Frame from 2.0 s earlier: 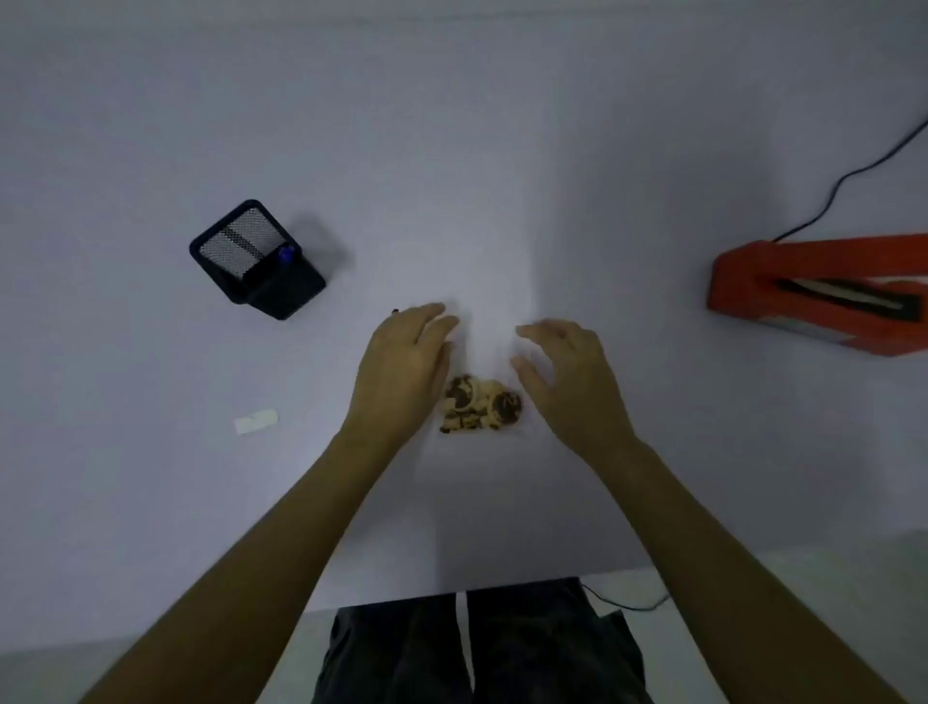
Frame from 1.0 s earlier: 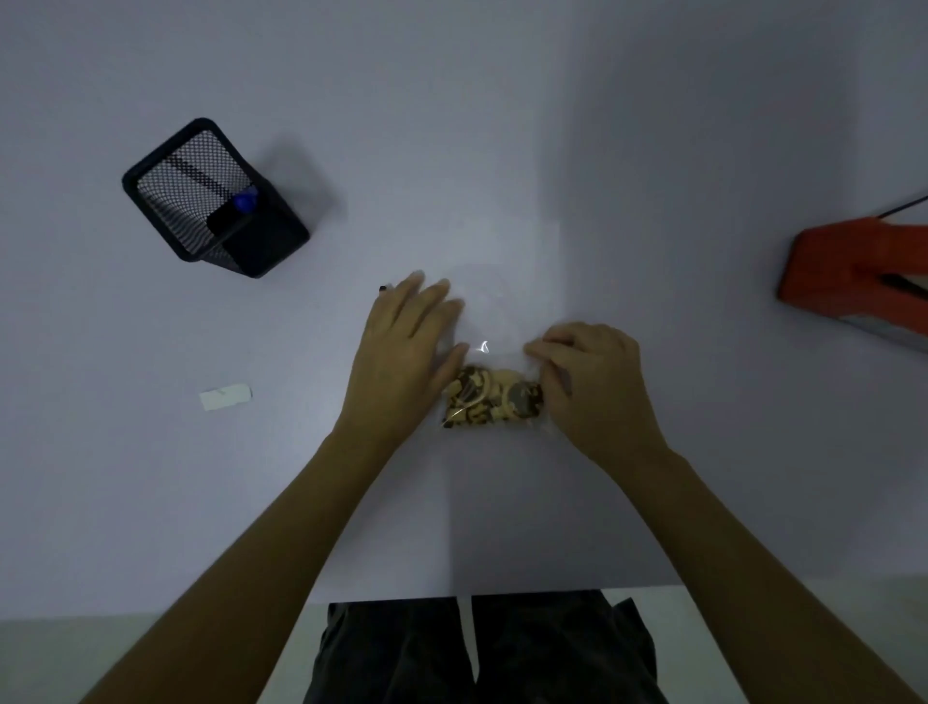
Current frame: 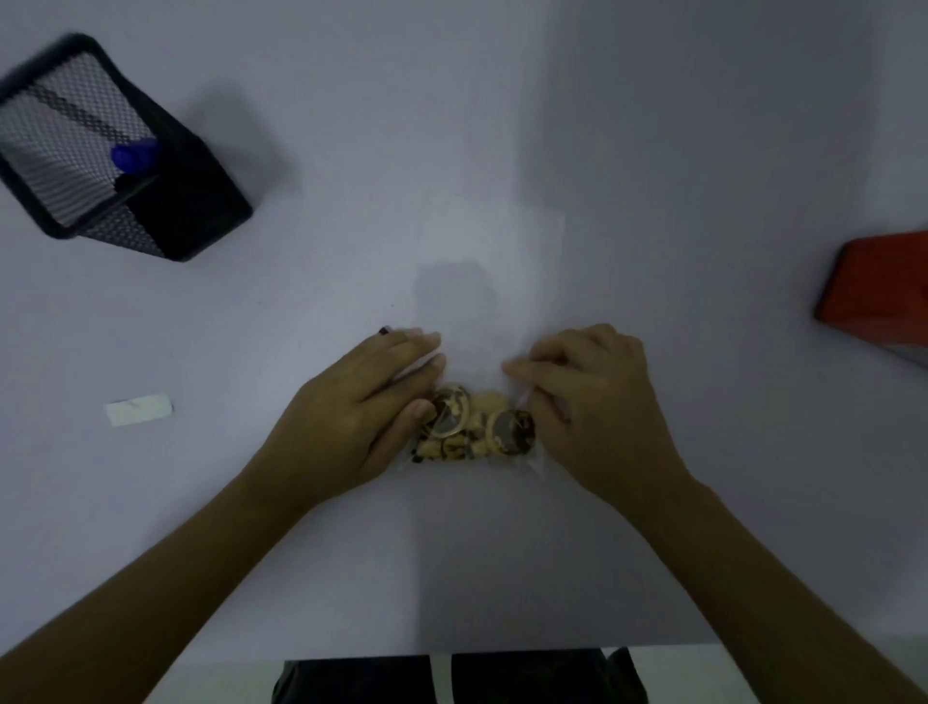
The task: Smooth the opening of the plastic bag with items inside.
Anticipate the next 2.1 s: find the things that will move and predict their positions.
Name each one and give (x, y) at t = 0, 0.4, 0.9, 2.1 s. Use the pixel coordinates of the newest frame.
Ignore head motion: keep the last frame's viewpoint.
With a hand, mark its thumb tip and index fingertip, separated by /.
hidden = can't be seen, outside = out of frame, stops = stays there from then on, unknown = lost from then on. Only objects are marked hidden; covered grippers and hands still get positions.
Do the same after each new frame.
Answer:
left hand: (425, 390)/(432, 353) (435, 398)/(446, 354) (437, 402)/(450, 362) (431, 406)/(449, 368)
right hand: (540, 379)/(519, 367) (564, 367)/(546, 364) (495, 375)/(472, 293) (481, 238)/(479, 160)

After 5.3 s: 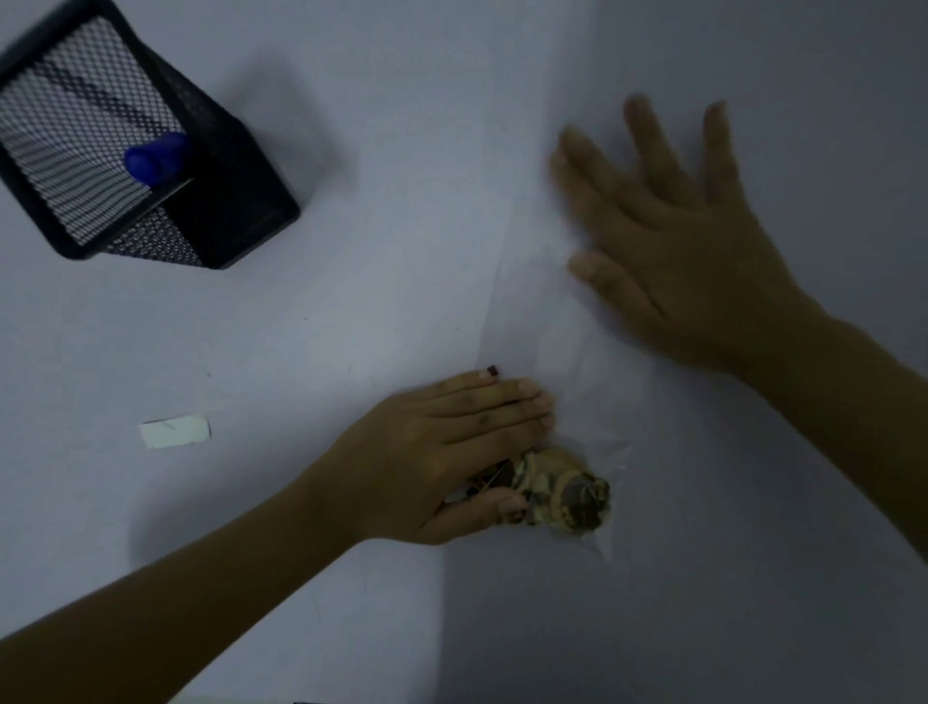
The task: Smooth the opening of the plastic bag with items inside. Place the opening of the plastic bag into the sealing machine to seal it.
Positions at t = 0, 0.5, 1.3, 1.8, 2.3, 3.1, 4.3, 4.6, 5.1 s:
clear plastic bag of snacks: (558, 406) (561, 406) (545, 396) (552, 406) (597, 405) outside outside outside outside
right hand: (571, 253)/(571, 164) (620, 404)/(634, 294) (605, 364)/(623, 276) (609, 362)/(627, 275) (647, 361)/(728, 266) outside outside outside outside

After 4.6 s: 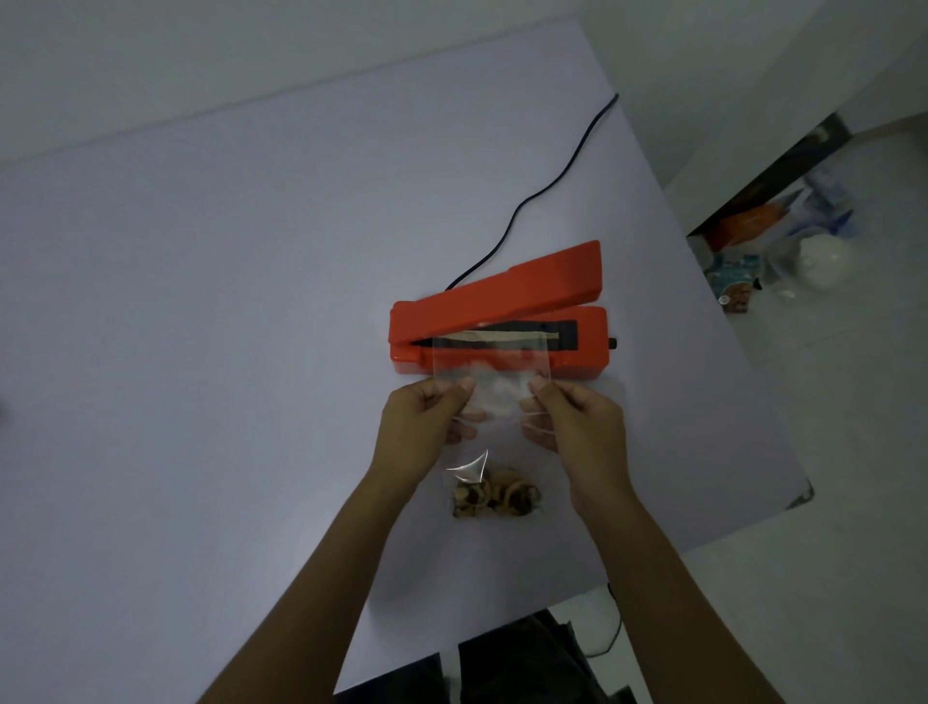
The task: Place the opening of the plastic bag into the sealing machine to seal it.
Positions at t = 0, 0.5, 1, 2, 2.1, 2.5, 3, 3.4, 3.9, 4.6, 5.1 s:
clear plastic bag of snacks: (494, 435) (493, 434) (491, 430) (491, 434) (491, 435) (489, 443) (488, 443) (488, 444) (488, 444) (488, 441) (471, 432)
left hand: (467, 379)/(474, 398) (465, 377)/(471, 398) (463, 372)/(469, 392) (464, 372)/(469, 391) (465, 370)/(471, 391) (462, 462)/(463, 442) (458, 469)/(453, 460) (458, 468)/(454, 456) (459, 468)/(454, 454) (453, 452)/(457, 434) (413, 371)/(399, 292)
right hand: (538, 380)/(528, 388) (619, 319)/(630, 323) (603, 250)/(615, 225) (609, 308)/(610, 317) (609, 310)/(610, 320) (608, 314)/(627, 322) (612, 316)/(638, 330) (611, 318)/(638, 332) (610, 318)/(638, 334) (615, 313)/(639, 352) (603, 370)/(582, 389)

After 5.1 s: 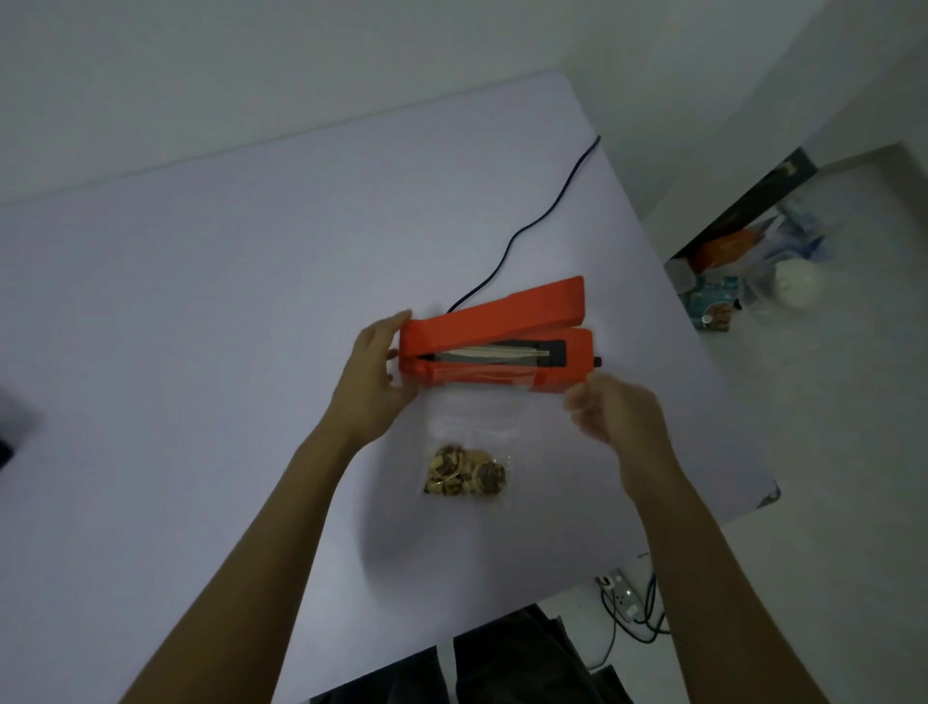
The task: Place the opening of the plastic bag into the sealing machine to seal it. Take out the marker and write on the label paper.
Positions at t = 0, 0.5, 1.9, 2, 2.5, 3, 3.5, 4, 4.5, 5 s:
clear plastic bag of snacks: (470, 435) (476, 435) (494, 419) (508, 419) (520, 448) (359, 422) (257, 473) (240, 485) stops
left hand: (418, 381)/(406, 311) (422, 367)/(420, 313) (423, 357)/(419, 333) (423, 359)/(420, 334) (392, 378)/(375, 316) (322, 463)/(322, 468) (221, 482)/(213, 488) (219, 484)/(227, 439) (10, 511)/(11, 463) outside
right hand: (586, 380)/(567, 396) (519, 390)/(518, 395) (539, 401)/(531, 397) (551, 410)/(544, 408) (560, 425)/(552, 425) (399, 391)/(394, 390) (274, 411)/(297, 392) (282, 464)/(293, 424) (144, 464)/(150, 426) outside

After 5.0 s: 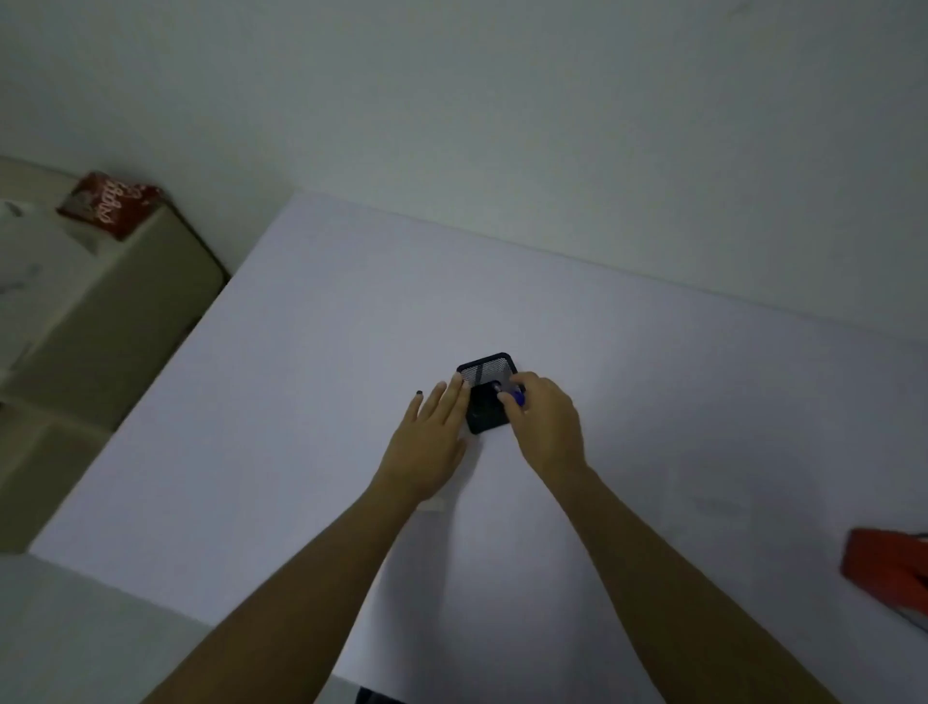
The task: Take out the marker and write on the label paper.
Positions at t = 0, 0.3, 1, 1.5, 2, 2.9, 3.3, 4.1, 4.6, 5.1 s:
blue marker: (515, 395) (513, 367) (527, 287) (602, 343) (683, 422) (443, 564) (442, 565) (440, 564) (442, 563) (469, 525)
small blue marker cap: hidden (471, 378) (445, 312) (377, 369) (398, 406) (467, 456) stops
left hand: (465, 431)/(462, 380) (443, 391)/(454, 344) (409, 306)/(423, 338) (373, 377)/(376, 381) (402, 412)/(394, 411) (368, 453)/(375, 447) (420, 484)/(427, 478) (424, 493)/(426, 485) (422, 494)/(425, 489) (442, 493)/(446, 497)
right hand: (505, 390)/(514, 380) (533, 352)/(531, 356) (450, 268)/(458, 304) (554, 303)/(555, 337) (632, 377)/(621, 402) (445, 568)/(437, 533) (448, 579)/(437, 537) (442, 574)/(436, 533) (445, 576)/(436, 537) (459, 512)/(461, 514)

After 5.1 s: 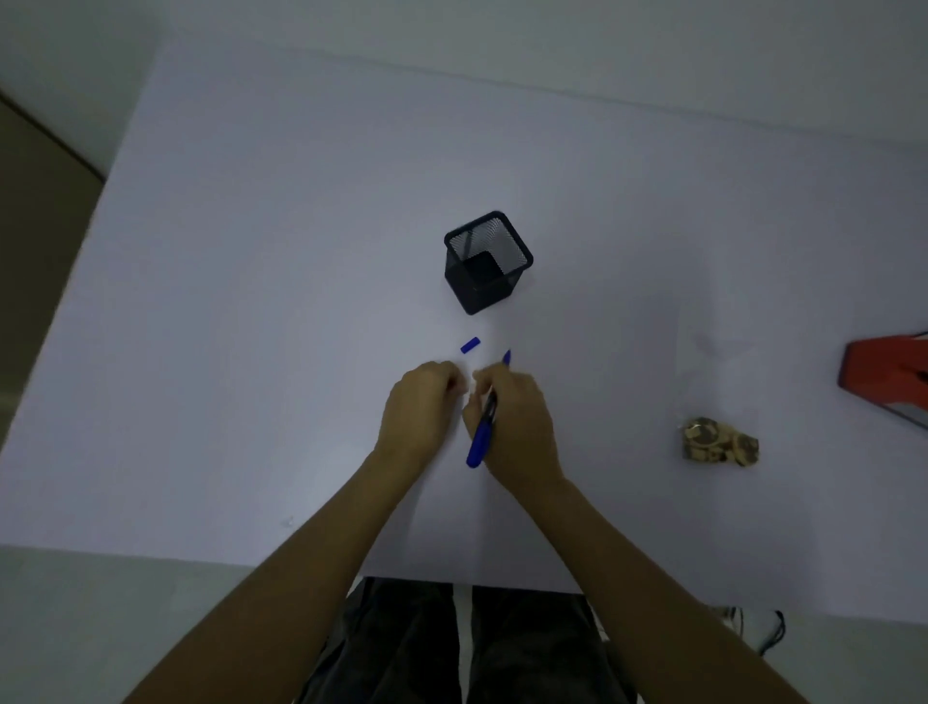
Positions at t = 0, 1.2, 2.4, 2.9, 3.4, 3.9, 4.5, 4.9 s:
blue marker: (489, 411) (583, 371) (575, 374) stops
left hand: (451, 385)/(455, 387) (522, 413)/(516, 404) stops
right hand: (475, 400)/(481, 400) (522, 363)/(534, 385) stops

